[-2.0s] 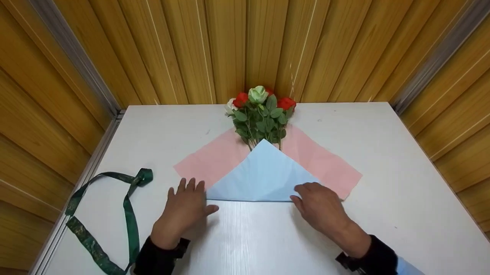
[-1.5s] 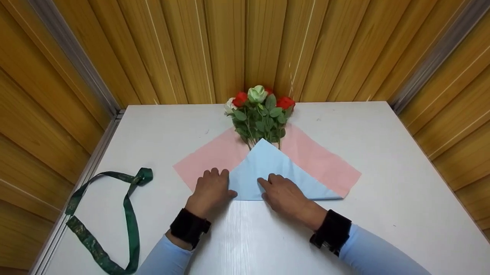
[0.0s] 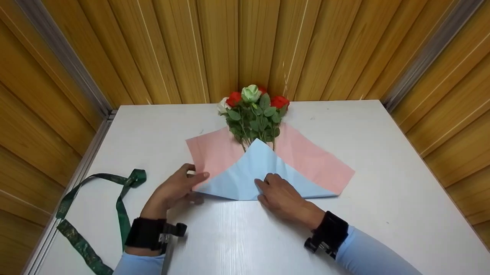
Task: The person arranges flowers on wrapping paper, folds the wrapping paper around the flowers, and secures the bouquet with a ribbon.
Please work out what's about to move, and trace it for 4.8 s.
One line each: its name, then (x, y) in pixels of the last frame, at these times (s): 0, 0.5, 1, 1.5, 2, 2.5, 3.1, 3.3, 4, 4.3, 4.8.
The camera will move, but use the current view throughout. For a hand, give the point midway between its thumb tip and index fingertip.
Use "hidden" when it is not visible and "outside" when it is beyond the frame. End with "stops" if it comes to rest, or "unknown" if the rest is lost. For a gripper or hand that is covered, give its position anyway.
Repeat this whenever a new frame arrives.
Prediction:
blue and pink wrapping paper: (262, 167) (261, 166) (262, 166) (266, 165) (268, 164) (272, 161) stops
left hand: (208, 173) (213, 173) (232, 178) (249, 164) (262, 164) (273, 166) (264, 188) (262, 189) (257, 202) stops
right hand: (264, 192) (263, 192) (258, 198) (258, 199) (263, 202) (269, 205) (274, 207) (274, 207) (274, 208) (267, 205) (277, 192)

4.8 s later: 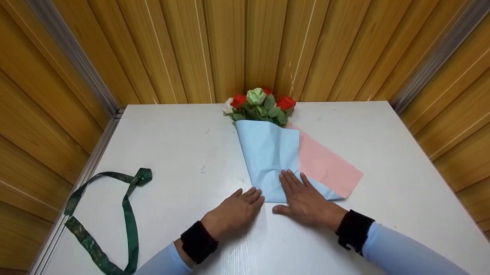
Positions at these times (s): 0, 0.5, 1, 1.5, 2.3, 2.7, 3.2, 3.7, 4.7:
left hand: (261, 206) (264, 208) (260, 196) (254, 192) (251, 191) (249, 185) (236, 165) (237, 160) (240, 163)
right hand: (281, 194) (285, 183) (266, 213) (266, 214) (265, 220) stops

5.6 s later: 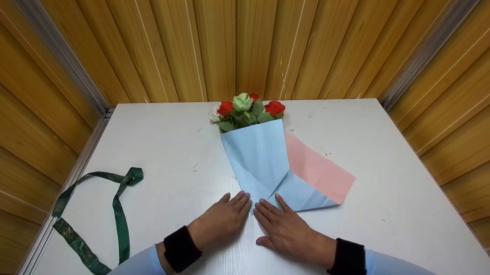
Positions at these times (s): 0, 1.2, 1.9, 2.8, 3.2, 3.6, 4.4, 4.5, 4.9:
left hand: (250, 212) (232, 174) (222, 145) (237, 164) (231, 151) (244, 175) (262, 215) (266, 222) (269, 224)
right hand: (260, 226) (259, 228) (260, 228) (260, 228) (260, 228) (260, 228) (268, 215) (271, 216) (274, 215)

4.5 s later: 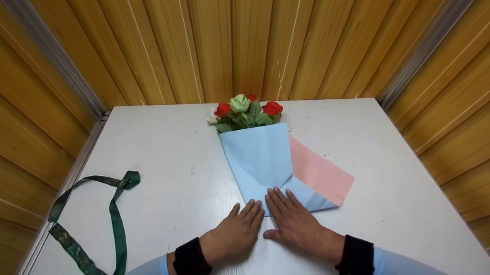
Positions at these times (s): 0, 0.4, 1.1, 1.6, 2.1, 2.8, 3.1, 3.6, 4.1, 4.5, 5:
right hand: (269, 219) (272, 217) (277, 179) (264, 160) (263, 157) (272, 219) (290, 226) (324, 216) (268, 172) (267, 170) (279, 198)

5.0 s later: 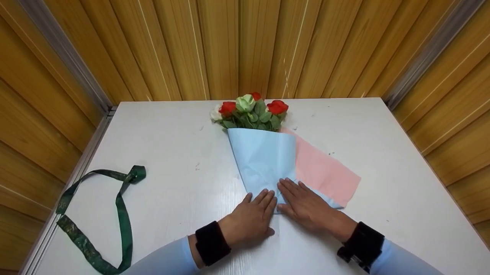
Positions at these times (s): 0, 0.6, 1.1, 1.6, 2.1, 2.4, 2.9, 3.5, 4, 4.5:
blue and pink wrapping paper: (275, 170) (275, 169) (275, 170) (275, 169) (274, 168) (272, 168) (270, 167) (267, 166) (261, 166) (255, 165)
left hand: (279, 218) (286, 202) (284, 202) (286, 201) (287, 198) (290, 193) (286, 179) (282, 168) (273, 170) (252, 188)
right hand: (284, 196) (341, 185) (357, 185) (348, 172) (335, 174) (305, 186) (292, 178) (289, 179) (280, 175) (262, 185)

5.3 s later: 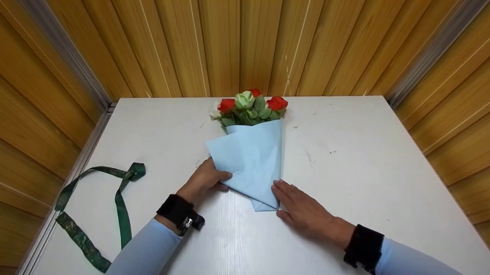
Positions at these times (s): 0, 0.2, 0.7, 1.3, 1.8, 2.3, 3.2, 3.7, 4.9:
left hand: (232, 171) (231, 170) (221, 163) (272, 207) (274, 216) (273, 218) stops
right hand: (280, 202) (280, 208) (280, 217) (281, 215) (284, 208) (279, 204) (281, 195) (282, 176) (278, 159)

